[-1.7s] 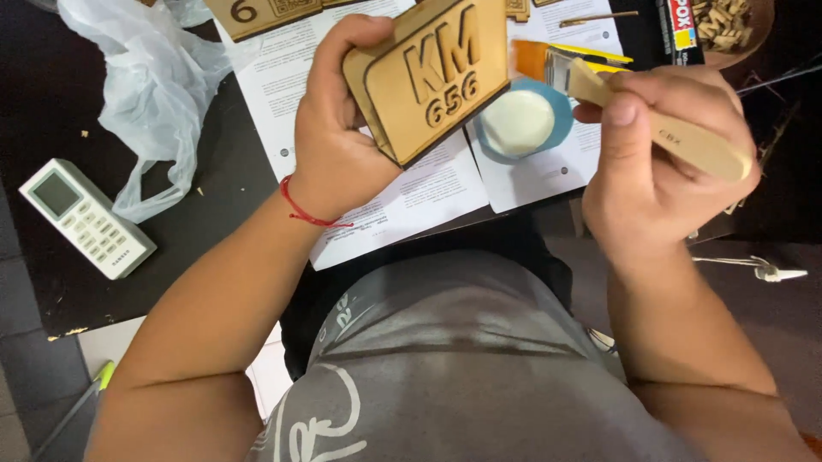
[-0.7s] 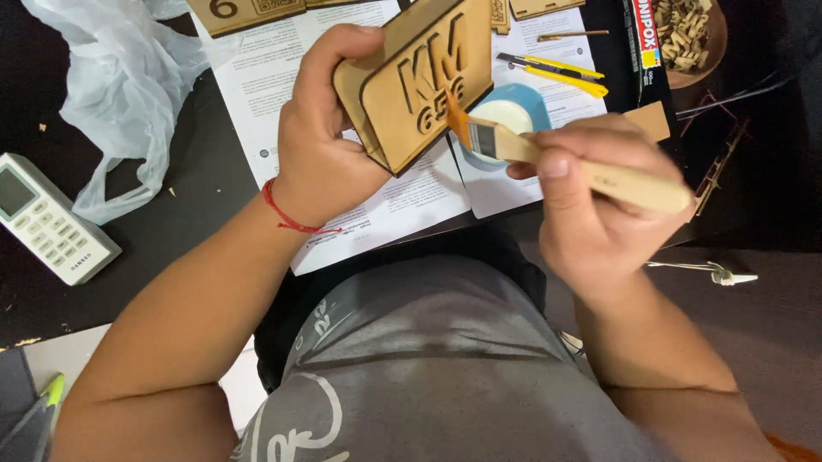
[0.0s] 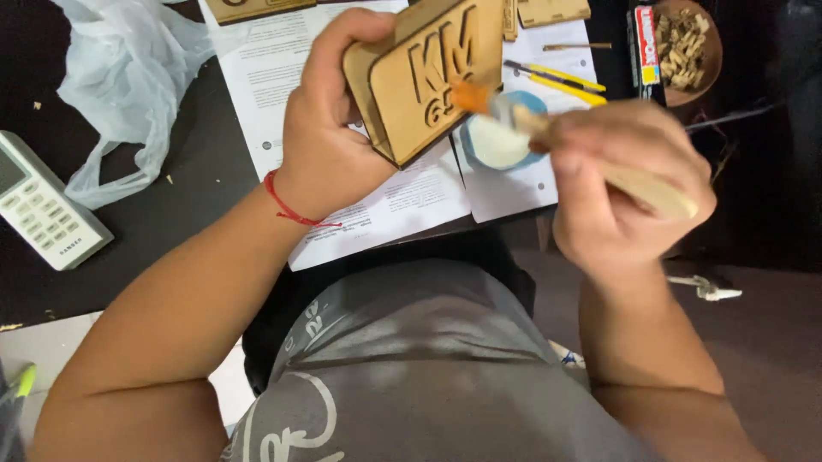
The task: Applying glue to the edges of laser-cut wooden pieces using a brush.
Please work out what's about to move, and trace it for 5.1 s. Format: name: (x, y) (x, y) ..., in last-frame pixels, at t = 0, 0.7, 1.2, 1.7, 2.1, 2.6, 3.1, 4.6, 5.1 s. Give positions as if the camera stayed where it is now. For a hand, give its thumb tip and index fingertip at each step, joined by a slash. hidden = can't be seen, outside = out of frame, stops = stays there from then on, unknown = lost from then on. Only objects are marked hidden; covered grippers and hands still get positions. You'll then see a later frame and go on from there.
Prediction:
wooden KM 656 napkin holder: (430, 74) (430, 73) (440, 85) (440, 84) (444, 94) (446, 103) (445, 92) (454, 116) (460, 123)
flat brush with wooden handle and orange bristles: (565, 141) (541, 165) (527, 153) (558, 149) (559, 129) (559, 106) (544, 197) (578, 218) (661, 159)
left hand: (446, 126)/(382, 27) (445, 128)/(389, 25) (446, 142)/(407, 34) (442, 142)/(403, 30) (435, 156)/(415, 41) (452, 161)/(420, 42) (450, 170)/(409, 29) (453, 184)/(424, 49) (457, 192)/(438, 61)
right hand: (563, 136)/(568, 134) (542, 180)/(530, 183) (534, 180)/(522, 171) (531, 123)/(542, 126) (539, 98)/(539, 98) (536, 77)/(540, 75) (540, 238)/(554, 215) (548, 233)/(548, 213) (622, 159)/(616, 149)

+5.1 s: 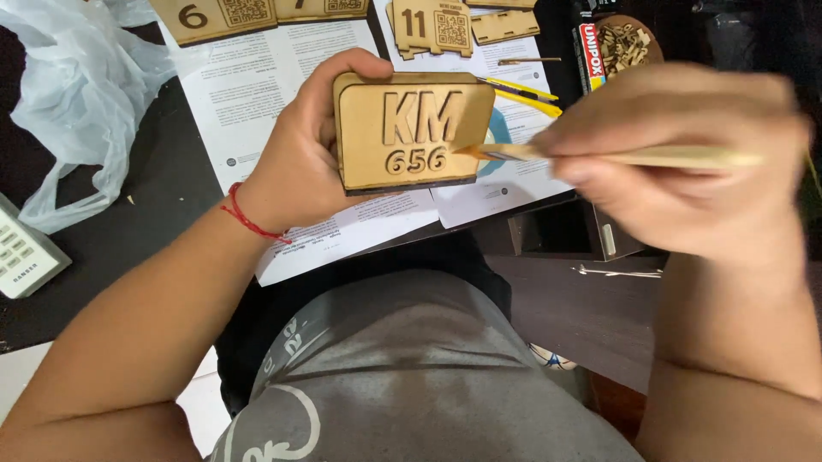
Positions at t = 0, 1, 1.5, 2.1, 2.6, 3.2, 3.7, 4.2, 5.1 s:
wooden KM 656 napkin holder: (414, 132) (420, 141) (420, 147) (421, 148) (421, 140) (420, 145) stops
flat brush with wooden handle and orange bristles: (591, 155) (615, 131) (595, 135) (514, 112) (504, 229) (508, 239) (613, 168) (611, 174) (592, 195)
left hand: (416, 197)/(387, 75) (414, 206)/(401, 87) (414, 213)/(405, 93) (419, 213)/(412, 98) (419, 206)/(402, 85) (415, 207)/(402, 90) (415, 216)/(407, 97) (418, 216)/(409, 94) (419, 208)/(404, 87)
right hand: (556, 158)/(553, 149) (595, 134)/(594, 111) (563, 141)/(554, 124) (466, 122)/(472, 115) (493, 250)/(486, 246) (484, 262)/(478, 248) (578, 177)/(577, 147) (582, 181)/(568, 167) (549, 207)/(540, 198)

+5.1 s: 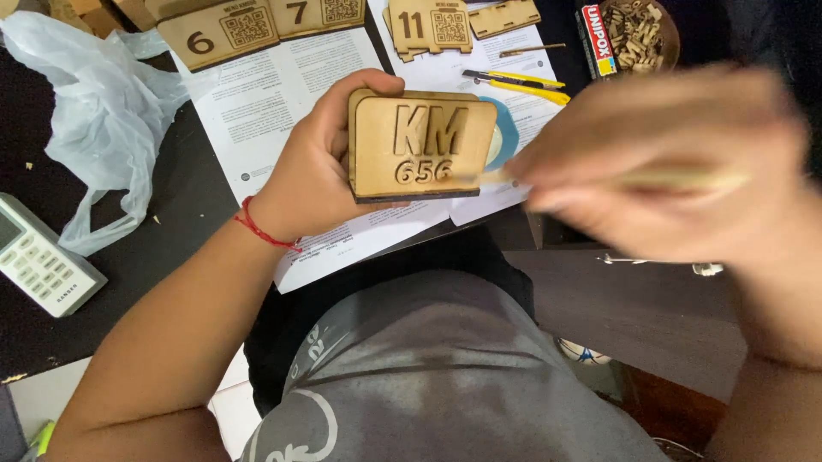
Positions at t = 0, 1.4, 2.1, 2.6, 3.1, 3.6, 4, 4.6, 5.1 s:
wooden KM 656 napkin holder: (421, 145) (410, 128) (409, 126) (414, 131) (409, 129) (418, 141) stops
flat brush with wooden handle and orange bristles: (584, 178) (540, 141) (514, 171) (505, 175) (512, 172) (511, 214) (538, 161) (586, 212) (491, 121)
left hand: (420, 206)/(396, 88) (416, 182)/(382, 80) (418, 182)/(383, 76) (419, 189)/(386, 81) (413, 188)/(378, 74) (424, 200)/(390, 85) (417, 199)/(390, 84) (413, 197)/(384, 82) (420, 199)/(394, 84)
right hand: (541, 193)/(532, 185) (516, 99)/(526, 110) (495, 151)/(509, 148) (483, 171)/(491, 165) (490, 178)/(491, 170) (497, 226)/(476, 206) (517, 154)/(508, 151) (565, 224)/(543, 211) (441, 190)/(435, 181)

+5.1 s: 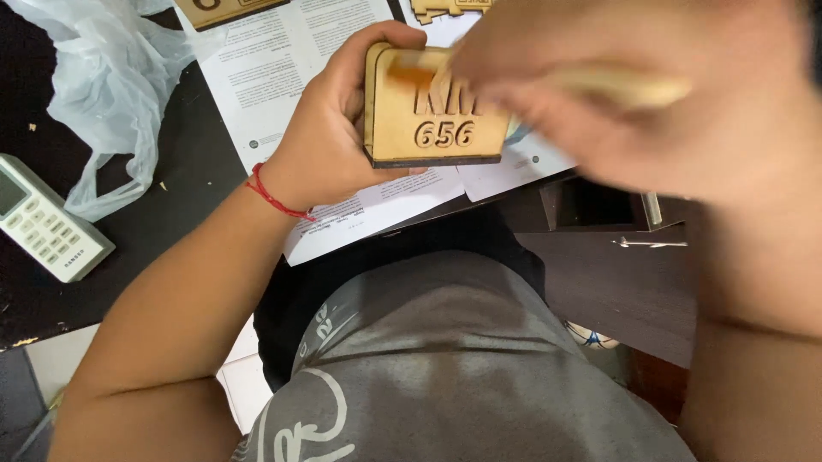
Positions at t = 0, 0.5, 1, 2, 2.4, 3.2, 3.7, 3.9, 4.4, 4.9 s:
flat brush with wooden handle and orange bristles: (529, 77) (611, 134) (541, 138) (552, 113) (533, 124) (551, 112) (568, 97) (670, 66) (554, 120) (554, 111)
right hand: (468, 155)/(461, 146) (586, 146)/(574, 130) (525, 150)/(514, 151) (506, 97)/(533, 92) (507, 113)/(519, 120) (531, 138)/(528, 138) (536, 96)/(543, 101) (640, 50)/(672, 23) (516, 114)/(534, 102) (499, 98)/(521, 99)

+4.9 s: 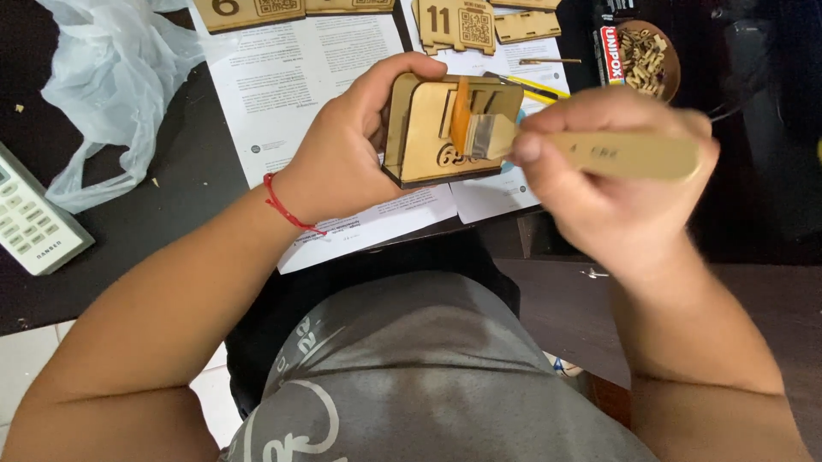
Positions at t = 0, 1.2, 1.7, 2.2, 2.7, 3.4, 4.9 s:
wooden KM 656 napkin holder: (452, 128) (451, 135) (461, 135) (461, 133) (444, 113) (442, 112) (441, 105)
flat brush with wooden handle and orange bristles: (568, 146) (525, 138) (513, 239) (530, 242) (600, 185) (551, 192) (547, 179)
left hand: (453, 184)/(439, 76) (454, 193)/(447, 83) (453, 202)/(444, 81) (449, 189)/(441, 79) (441, 155)/(406, 71) (428, 152)/(404, 78) (434, 150)/(412, 68)
right hand: (520, 130)/(537, 133) (491, 141)/(490, 132) (486, 252)/(479, 237) (507, 240)/(495, 229) (589, 172)/(589, 169) (531, 185)/(521, 188) (532, 175)/(537, 170)

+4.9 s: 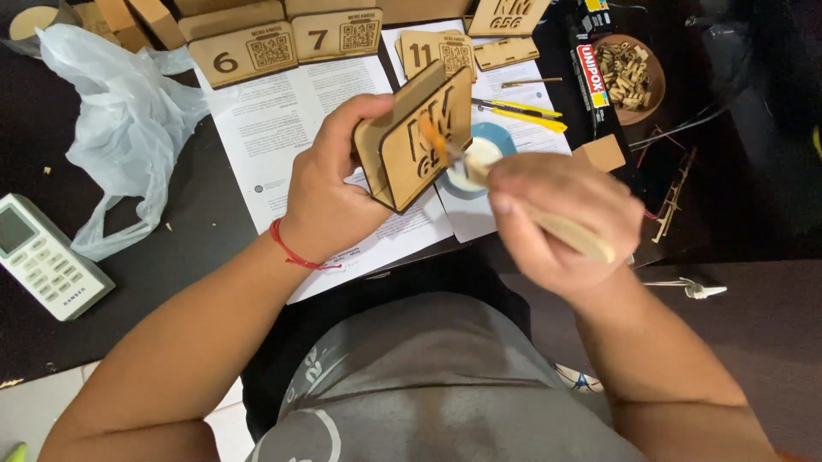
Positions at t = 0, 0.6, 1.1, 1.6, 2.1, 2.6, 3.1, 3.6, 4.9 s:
wooden KM 656 napkin holder: (416, 135) (420, 143) (426, 148) (426, 147) (423, 145) (423, 142) (423, 145) (417, 140) (423, 146)
flat brush with wooden handle and orange bristles: (514, 195) (562, 155) (594, 116) (572, 131) (561, 191) (528, 217) (523, 201) (564, 147) (607, 134)
left hand: (415, 176)/(385, 105) (418, 185)/(392, 115) (413, 188)/(400, 127) (409, 177)/(406, 130) (413, 177)/(402, 128) (404, 177)/(397, 119) (413, 183)/(396, 116) (419, 179)/(380, 109) (427, 205)/(391, 94)
right hand: (500, 193)/(503, 188) (534, 144)/(533, 144) (582, 94)/(584, 104) (567, 107)/(581, 125) (560, 177)/(566, 178) (508, 210)/(514, 201) (499, 202)/(502, 187) (563, 143)/(568, 136) (562, 143)/(562, 135)

